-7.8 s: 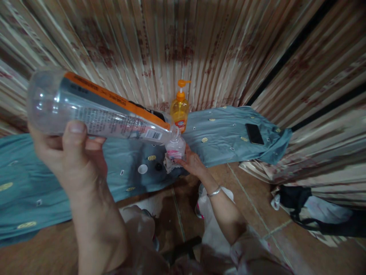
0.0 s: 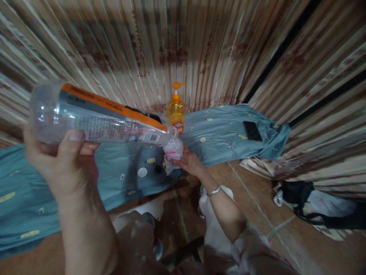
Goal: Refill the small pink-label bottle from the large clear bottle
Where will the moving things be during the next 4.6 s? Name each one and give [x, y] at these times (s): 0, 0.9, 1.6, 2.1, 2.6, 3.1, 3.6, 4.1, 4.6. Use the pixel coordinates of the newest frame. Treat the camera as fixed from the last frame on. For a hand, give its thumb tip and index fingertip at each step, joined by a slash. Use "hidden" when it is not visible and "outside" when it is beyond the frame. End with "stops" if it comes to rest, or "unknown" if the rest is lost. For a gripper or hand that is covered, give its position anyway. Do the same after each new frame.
large clear bottle with orange and silver label: hidden [115, 145] [129, 153] [135, 158] [127, 149] [118, 142] [116, 141] [132, 143] [126, 149]

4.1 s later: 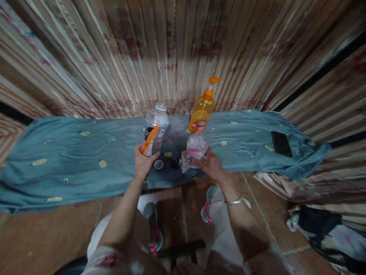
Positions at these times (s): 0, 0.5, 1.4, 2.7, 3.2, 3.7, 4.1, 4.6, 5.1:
large clear bottle with orange and silver label: [154, 133] [148, 138] [143, 144] [141, 142] stops
black bottle cap: [174, 164] [174, 164] [174, 164] [185, 140] [206, 141] [202, 129] stops
left hand: [159, 152]/[143, 145] [158, 156]/[145, 149] [155, 163]/[132, 151] [187, 146]/[185, 134] [206, 149]/[205, 132] [203, 153]/[190, 132] [202, 153]/[193, 135] stops
right hand: [194, 159]/[201, 144] [194, 159]/[200, 144] [192, 161]/[199, 146] [208, 152]/[219, 135] [209, 145]/[207, 133] [207, 134]/[197, 128] [204, 134]/[194, 129] [198, 135]/[202, 129] [198, 137]/[203, 129]

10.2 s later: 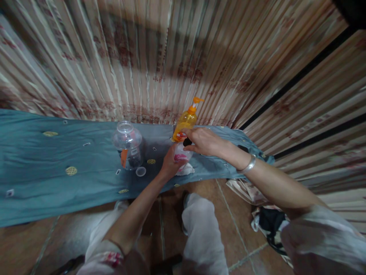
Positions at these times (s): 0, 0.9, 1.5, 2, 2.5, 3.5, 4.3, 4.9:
small pink-label bottle: [182, 154] [182, 154] [182, 154] [179, 155] [179, 161] [178, 173] [182, 164] [186, 167]
black bottle cap: [187, 142] [186, 141] [187, 141] [184, 139] [180, 140] [174, 141] [185, 142] [189, 143]
small whitish cloth: [186, 170] [186, 170] [186, 170] [186, 170] [186, 170] [185, 153] [194, 148] [186, 147]
right hand: [184, 147]/[184, 136] [184, 145]/[186, 138] [183, 144]/[187, 138] [181, 142]/[186, 134] [190, 147]/[190, 141] [184, 151]/[181, 150] [195, 154]/[192, 145] [189, 163]/[184, 150]

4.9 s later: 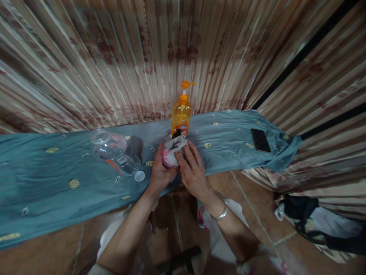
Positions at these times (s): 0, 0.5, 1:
small pink-label bottle: [181, 171] [183, 174] [195, 191]
black bottle cap: [181, 142] [185, 143] [201, 155]
small whitish cloth: [176, 147] [192, 150] [184, 162]
right hand: [183, 166]/[174, 153] [194, 154]/[188, 148] [195, 155]/[192, 158]

